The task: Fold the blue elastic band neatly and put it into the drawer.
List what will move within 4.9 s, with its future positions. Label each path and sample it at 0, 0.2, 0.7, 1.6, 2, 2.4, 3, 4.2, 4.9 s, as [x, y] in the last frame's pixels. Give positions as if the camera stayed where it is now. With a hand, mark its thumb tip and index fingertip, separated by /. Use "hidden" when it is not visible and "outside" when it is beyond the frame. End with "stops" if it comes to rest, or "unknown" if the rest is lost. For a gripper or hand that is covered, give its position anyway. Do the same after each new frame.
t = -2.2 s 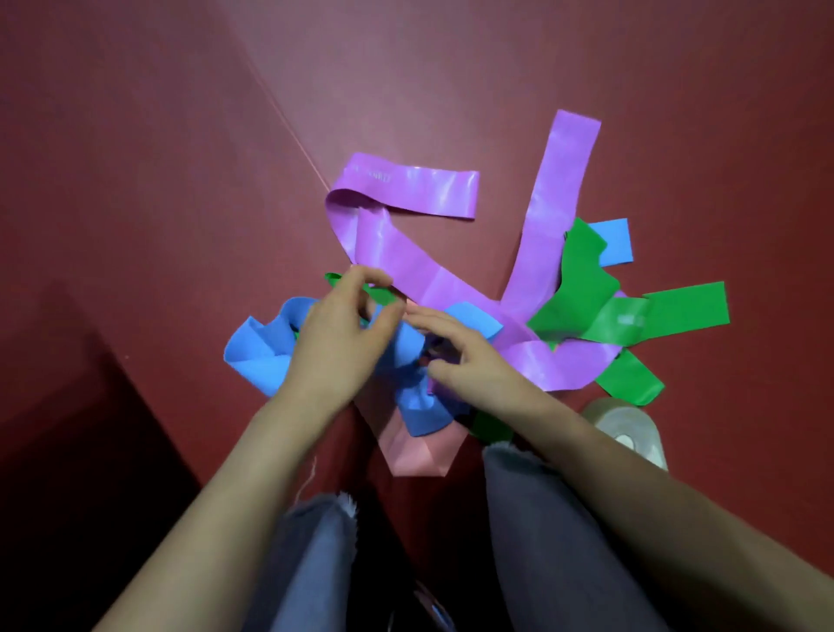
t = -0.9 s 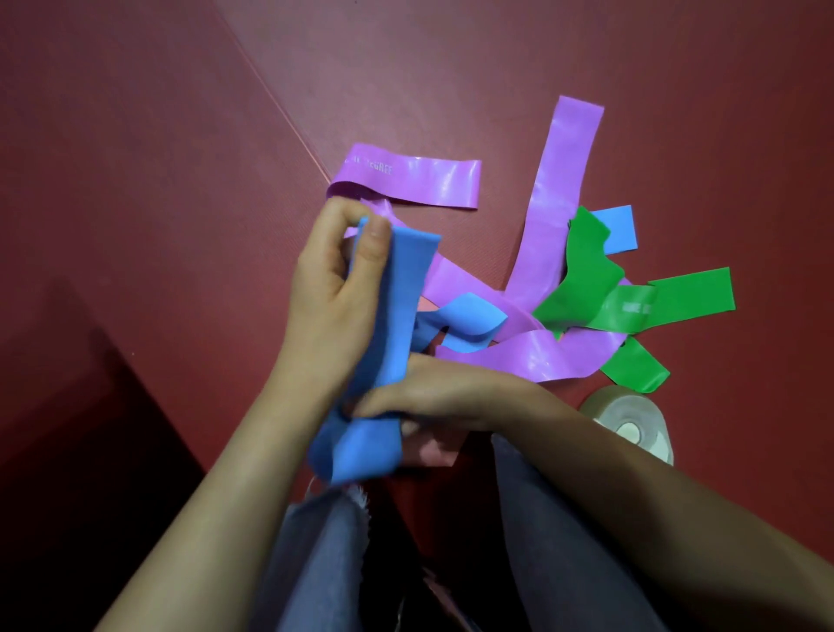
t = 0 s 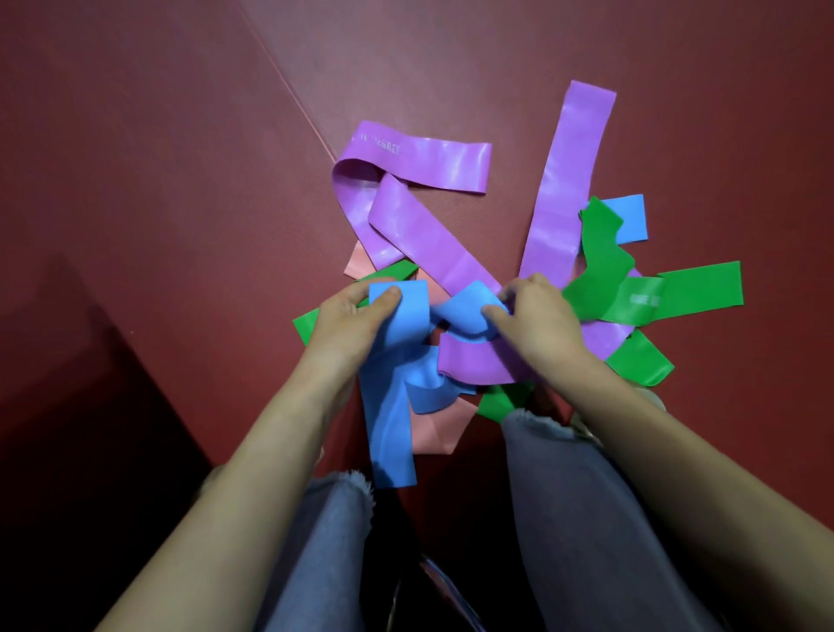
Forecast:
blue elastic bands: [390, 378] [390, 373] [375, 331] [405, 262] [397, 252] [394, 230] [390, 229] [369, 232] [412, 267]
left hand: [398, 289]/[410, 278] [392, 287]/[403, 278] [353, 238]/[368, 232] [377, 195]/[401, 201] [349, 181]/[374, 176] [338, 161]/[367, 150] [319, 154]/[348, 146] [292, 122]/[329, 143] [386, 178]/[408, 178]
right hand: [488, 304]/[499, 305] [493, 286]/[495, 287] [498, 158]/[498, 144] [482, 254]/[480, 226] [465, 261]/[463, 233] [429, 276]/[447, 237] [439, 240]/[451, 270] [407, 399]/[395, 368] [434, 212]/[434, 186]

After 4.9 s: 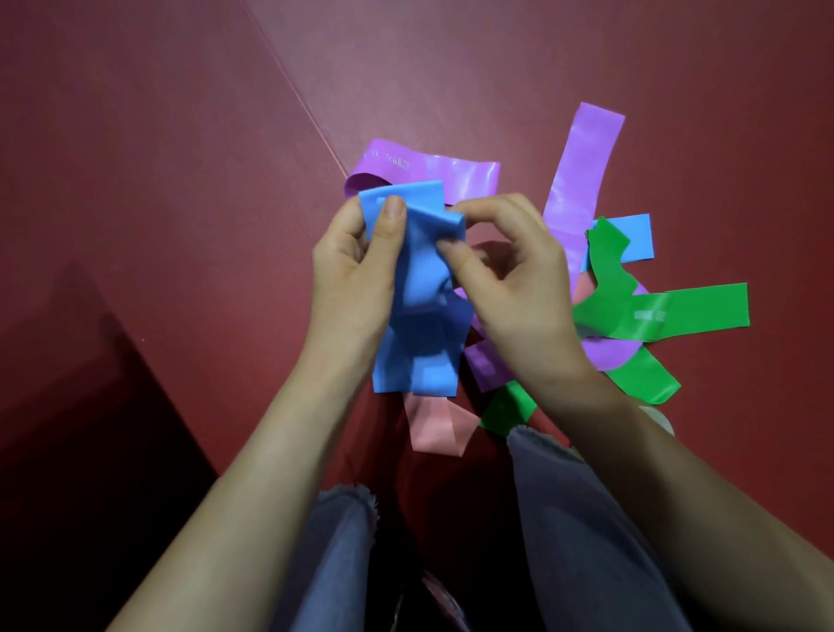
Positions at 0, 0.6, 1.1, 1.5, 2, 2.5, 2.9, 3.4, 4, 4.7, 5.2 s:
blue elastic bands: [420, 287] [419, 290] [473, 292] [475, 302] [441, 292] [460, 281] [421, 286] [375, 277] hidden hidden hidden
left hand: [396, 200]/[418, 201] [418, 206]/[426, 211] [486, 244]/[498, 245] [477, 252]/[488, 257] [414, 221]/[425, 223] [434, 213]/[469, 220] [385, 193]/[400, 196] [332, 140]/[348, 128] unknown
right hand: [442, 234]/[443, 209] [427, 245]/[452, 200] [634, 237]/[658, 227] [617, 239]/[629, 238] [478, 221]/[501, 200] [451, 235]/[491, 184] [444, 313]/[447, 294] [403, 373]/[393, 362] unknown

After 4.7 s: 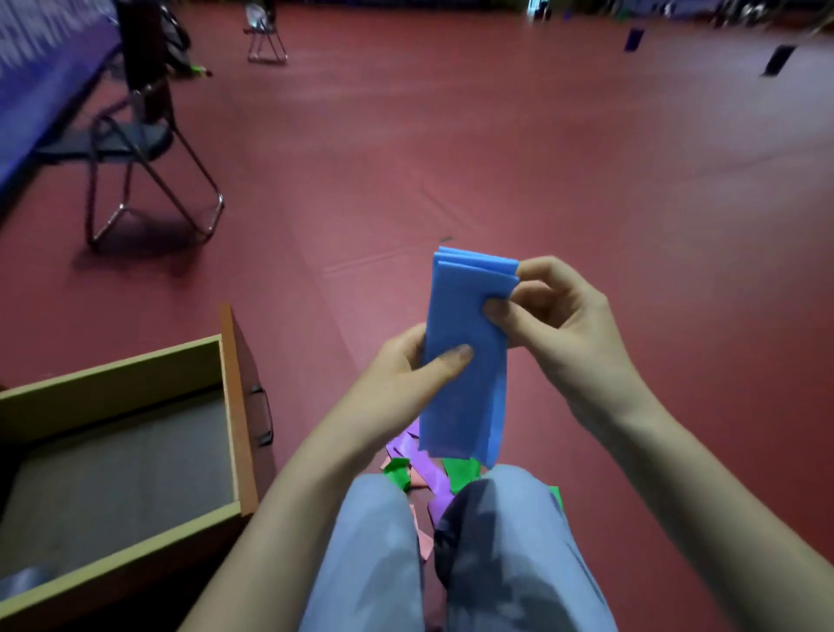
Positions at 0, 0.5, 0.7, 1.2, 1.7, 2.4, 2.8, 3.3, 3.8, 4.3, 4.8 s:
blue elastic bands: [467, 354] outside outside outside outside outside [501, 497] [487, 521] [452, 590] [431, 545] [235, 528]
left hand: [473, 343]/[487, 330] [471, 404]/[504, 419] [427, 381]/[498, 403] [464, 415]/[482, 391] [491, 371]/[509, 341] [444, 357]/[509, 400] [497, 403]/[496, 374] [469, 416]/[471, 374] [367, 413]/[464, 446] [433, 483]/[416, 433] [255, 452]/[276, 457]
right hand: [480, 306]/[495, 295] [513, 416]/[504, 431] [512, 440]/[496, 451] [501, 426]/[476, 401] [517, 385]/[511, 368] [519, 414]/[518, 423] [519, 388]/[490, 361] [470, 436]/[456, 421] [446, 468]/[439, 451] [465, 470]/[438, 427] [287, 478]/[260, 465]

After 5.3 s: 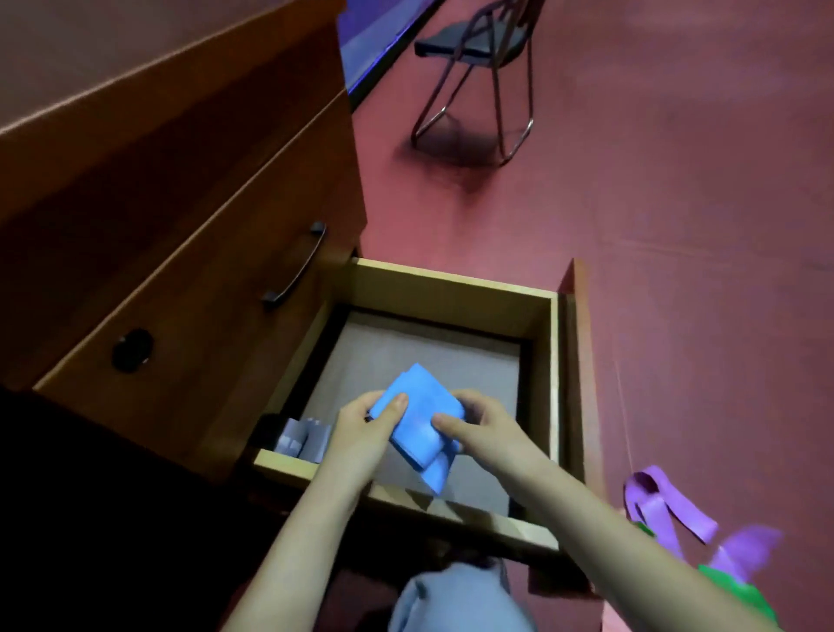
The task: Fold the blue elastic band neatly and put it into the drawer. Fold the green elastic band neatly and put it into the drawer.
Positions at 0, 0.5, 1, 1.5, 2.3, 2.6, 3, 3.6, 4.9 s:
blue elastic bands: [420, 421] [327, 378] [336, 357] [464, 378] hidden hidden hidden hidden hidden
green elastic bands: [736, 593] [736, 593] [736, 593] [736, 593] [720, 594] [724, 598] [716, 544] [719, 540] [694, 535]
left hand: [396, 395]/[401, 395] [318, 387]/[316, 377] [383, 370]/[378, 357] [742, 432]/[764, 444] [621, 529]/[611, 505] [653, 518]/[650, 519] [747, 526]/[748, 532] [699, 517]/[713, 516] [694, 509]/[706, 516]
right hand: [426, 413]/[418, 403] [324, 383]/[323, 377] [372, 378]/[371, 356] [729, 469]/[700, 455] [742, 596]/[734, 581] [737, 588]/[740, 585] [716, 582]/[725, 581] [731, 536]/[743, 520] [736, 578]/[736, 571]

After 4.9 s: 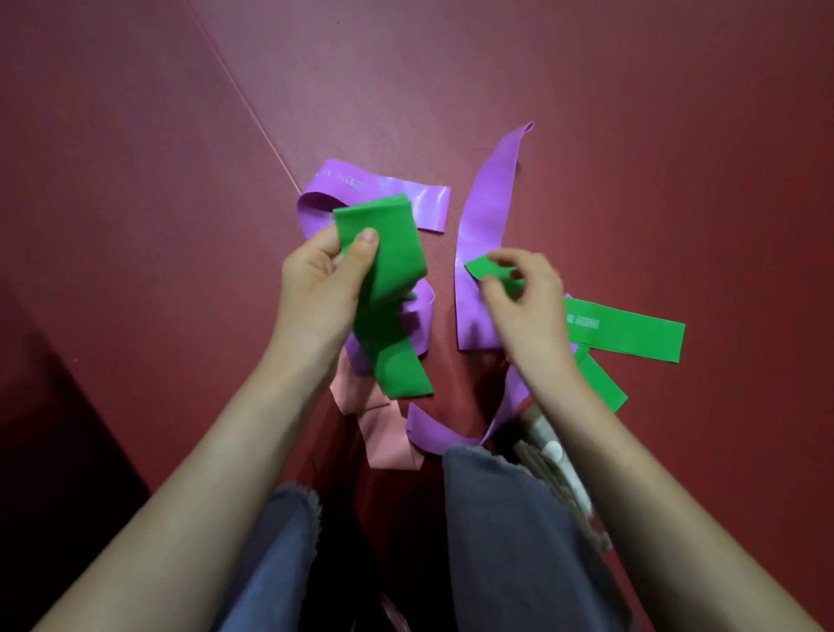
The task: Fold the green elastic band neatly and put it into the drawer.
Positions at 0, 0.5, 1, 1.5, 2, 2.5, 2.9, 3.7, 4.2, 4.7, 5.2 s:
green elastic bands: [388, 287] [394, 296] [393, 289] [409, 293] [414, 298] [424, 293] [491, 291] [599, 286] hidden hidden hidden
left hand: [370, 232]/[394, 231] [384, 242]/[404, 240] [392, 247]/[396, 241] [377, 228]/[414, 232] [402, 243]/[424, 247] [411, 239]/[434, 246] [483, 262]/[510, 264] [577, 227]/[638, 215] unknown
right hand: [489, 275]/[491, 256] [499, 241]/[496, 249] [416, 233]/[419, 245] [439, 239]/[442, 255] [443, 251]/[455, 258] [607, 316]/[620, 311] [648, 330]/[672, 335] [719, 347]/[793, 363] unknown

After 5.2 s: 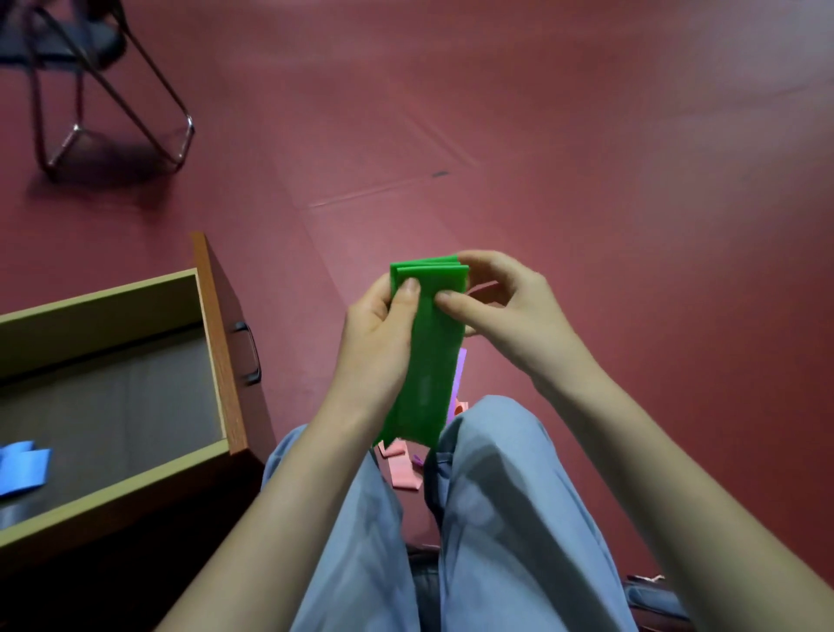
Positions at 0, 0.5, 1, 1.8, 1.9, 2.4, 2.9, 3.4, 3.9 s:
green elastic bands: [427, 349] [421, 352] [404, 383] [417, 393] [423, 401] [421, 428] [415, 420] [422, 409] [415, 451]
left hand: [417, 272]/[449, 272] [419, 291]/[425, 264] [418, 320]/[429, 322] [405, 325]/[423, 323] [409, 335]/[424, 322] [390, 350]/[436, 378] [421, 382]/[427, 373] [395, 383]/[429, 398] [413, 400]/[437, 401]
right hand: [435, 294]/[444, 255] [419, 288]/[420, 273] [426, 326]/[409, 317] [413, 372]/[403, 359] [419, 363]/[408, 347] [446, 384]/[413, 372] [421, 416]/[407, 395] [428, 380]/[418, 351] [443, 436]/[419, 425]

